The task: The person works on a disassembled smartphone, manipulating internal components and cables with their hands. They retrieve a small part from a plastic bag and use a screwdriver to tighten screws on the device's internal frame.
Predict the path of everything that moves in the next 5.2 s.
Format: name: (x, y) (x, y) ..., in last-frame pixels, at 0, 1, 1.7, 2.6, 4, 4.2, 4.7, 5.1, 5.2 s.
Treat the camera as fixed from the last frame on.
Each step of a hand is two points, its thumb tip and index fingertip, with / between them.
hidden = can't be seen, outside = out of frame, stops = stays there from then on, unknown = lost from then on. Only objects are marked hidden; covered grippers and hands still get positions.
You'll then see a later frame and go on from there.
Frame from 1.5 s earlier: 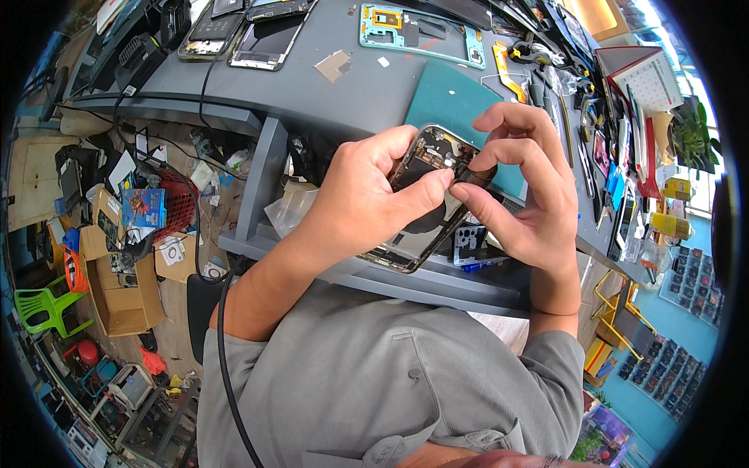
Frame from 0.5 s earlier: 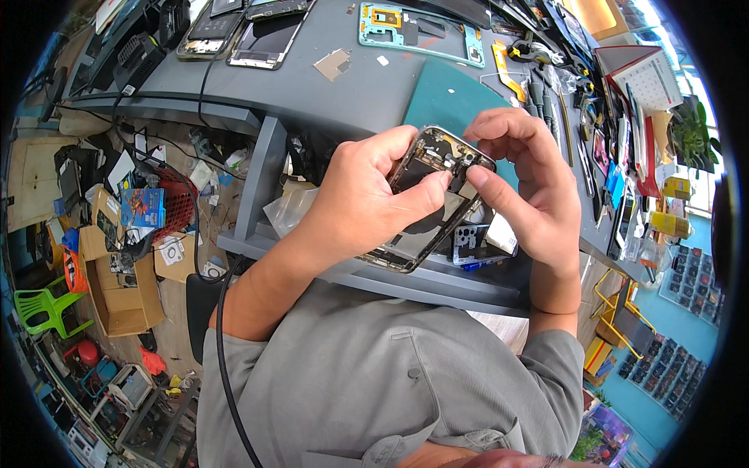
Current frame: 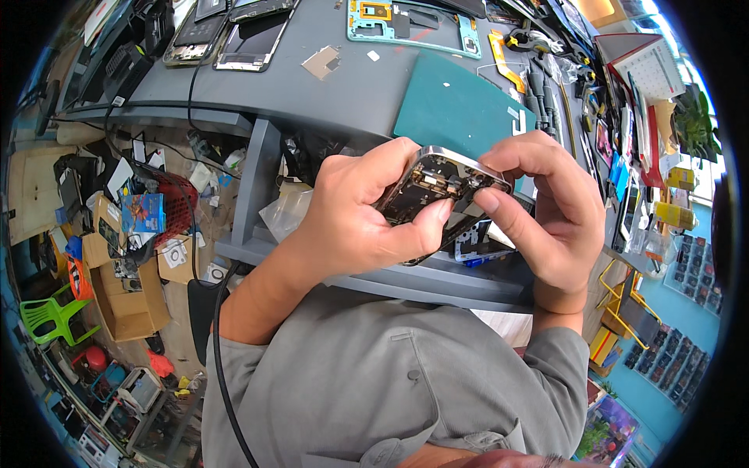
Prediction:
opened smartphone chassis: (435, 201) (436, 203) (429, 202) (413, 197) (415, 197) (416, 197) (424, 188) (430, 105) (429, 110)
left hand: (427, 207)/(430, 180) (429, 205)/(432, 179) (429, 190)/(437, 166) (429, 158)/(441, 138) (442, 185)/(444, 150) (443, 188)/(445, 153) (443, 186)/(439, 143) (412, 148)/(429, 88) (423, 166)/(455, 119)
right hand: (479, 200)/(491, 165) (479, 211)/(489, 169) (472, 196)/(477, 151) (458, 186)/(460, 129) (463, 180)/(461, 134) (463, 180)/(458, 137) (475, 169)/(467, 129) (506, 110)/(501, 86) (500, 114)/(496, 93)

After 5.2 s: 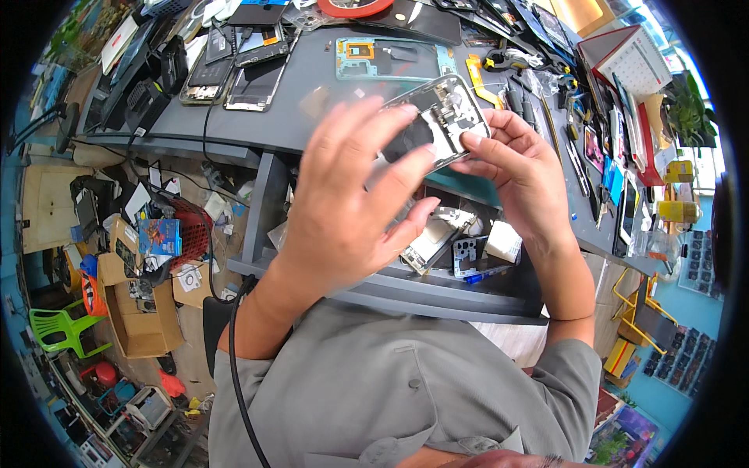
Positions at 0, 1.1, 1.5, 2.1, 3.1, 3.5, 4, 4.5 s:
opened smartphone chassis: (407, 138) (388, 127) (382, 132) (383, 140) (384, 145) (386, 145) (385, 146) (385, 139)
left hand: (404, 188)/(424, 143) (378, 178)/(408, 151) (404, 191)/(425, 155) (411, 190)/(421, 155) (407, 190)/(423, 151) (408, 185)/(421, 149) (417, 179)/(418, 157) (410, 191)/(418, 159)
right hand: (475, 134)/(472, 114) (464, 129)/(458, 113) (446, 143)/(434, 116) (447, 142)/(439, 122) (447, 140)/(447, 119) (446, 141)/(446, 118) (458, 150)/(446, 127) (457, 125)/(449, 86)

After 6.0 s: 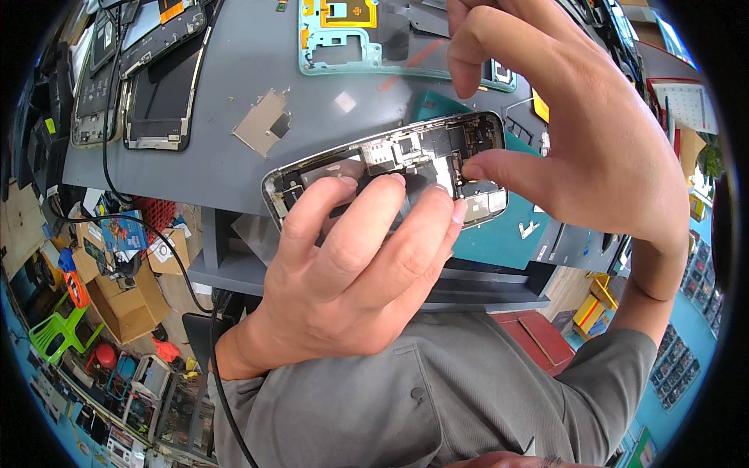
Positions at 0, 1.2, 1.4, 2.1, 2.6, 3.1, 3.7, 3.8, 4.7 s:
opened smartphone chassis: (389, 181) (392, 186) (392, 187) (397, 194) (400, 202) (396, 202) (400, 201) (399, 199) (388, 170)
left hand: (428, 244)/(446, 209) (430, 227)/(457, 210) (428, 228)/(455, 211) (434, 231)/(453, 214) (445, 235)/(455, 219) (436, 248)/(446, 228) (436, 244)/(449, 230) (437, 242)/(449, 230) (418, 241)/(445, 210)
right hand: (509, 165)/(497, 96) (514, 167)/(498, 95) (513, 168)/(498, 96) (517, 171)/(502, 97) (522, 177)/(503, 93) (514, 179)/(505, 98) (513, 167)/(508, 91) (512, 163)/(508, 89) (530, 212)/(513, 172)

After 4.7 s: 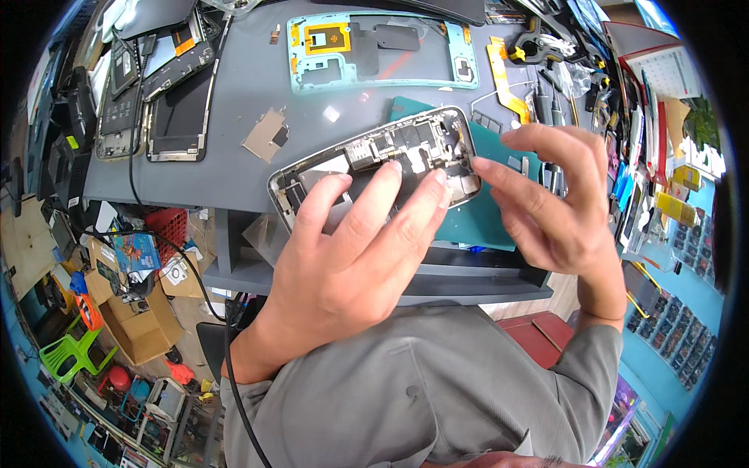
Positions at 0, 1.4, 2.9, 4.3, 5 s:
small metal shield plate: (266, 135) (266, 135) (266, 135) (257, 126) (461, 174)
left hand: (409, 232)/(429, 200) (403, 235)/(430, 193) (255, 125)/(235, 110) (246, 140)/(227, 123) (437, 201)/(467, 196)
right hand: (510, 194)/(484, 158) (451, 213)/(450, 157) (462, 212)/(483, 162) (463, 206)/(490, 167) (487, 174)/(470, 129)

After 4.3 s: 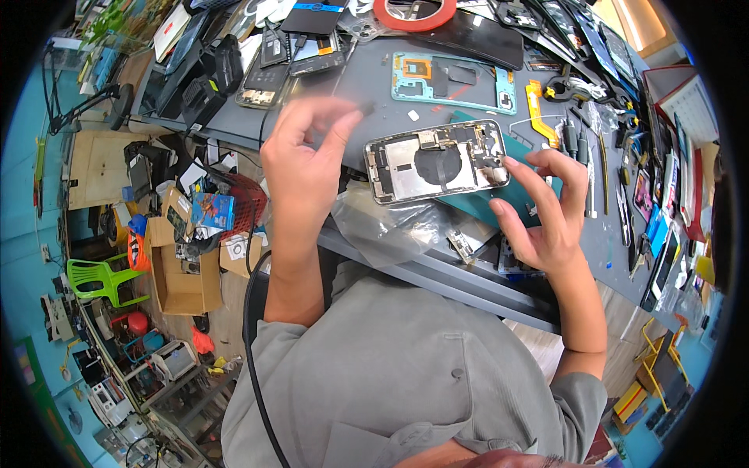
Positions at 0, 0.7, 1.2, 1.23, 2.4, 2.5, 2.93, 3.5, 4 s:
small metal shield plate: (364, 110) (493, 168) (524, 113) (525, 114) (490, 171) stops
left hand: (354, 120)/(344, 105) (475, 188)/(493, 176) (472, 197)/(496, 174) (471, 197)/(496, 174) (457, 198)/(476, 178) (458, 195)/(477, 174) (463, 189)/(483, 164) (457, 189)/(481, 172) (463, 200)/(477, 176)
right hand: (497, 199)/(511, 160) (512, 170)/(504, 140) (540, 125)/(529, 101) (540, 126)/(529, 103) (505, 173)/(505, 160) (506, 173)/(506, 159) (507, 174)/(505, 158) (501, 176)/(497, 155) (502, 177)/(498, 152)

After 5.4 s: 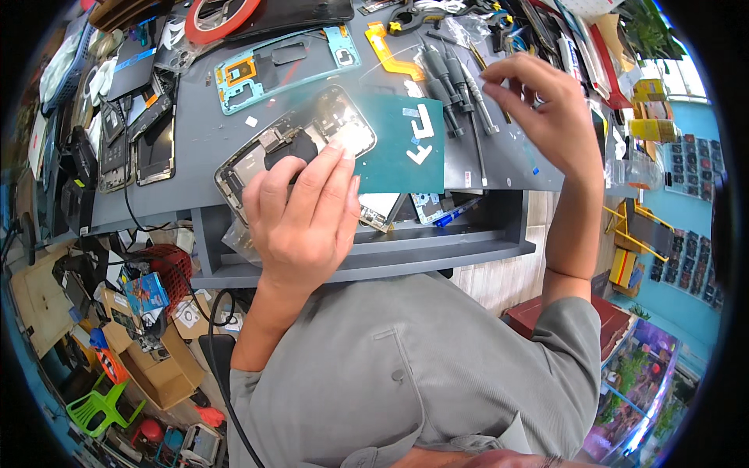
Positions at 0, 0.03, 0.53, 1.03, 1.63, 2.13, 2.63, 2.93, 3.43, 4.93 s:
dark gray precision screwdriver: (458, 80) (458, 80) (458, 80) (458, 80) (458, 80) (477, 69) outside (238, 55) (223, 87) (398, 112)
left hand: (338, 184)/(344, 154) (338, 184)/(343, 155) (334, 181)/(339, 154) (331, 179)/(338, 152) (345, 183)/(348, 155) (357, 189)/(353, 159) (356, 188)/(352, 160) (361, 190)/(354, 162) (364, 191)/(357, 163) (350, 188)/(349, 157)
right hand: (490, 91)/(490, 77) (487, 105)/(488, 88) (449, 145)/(465, 121) (486, 111)/(484, 86) (464, 106)/(472, 88) (499, 78)/(496, 70) outside (237, 18)/(235, 10) (222, 64)/(221, 53) (443, 99)/(432, 75)

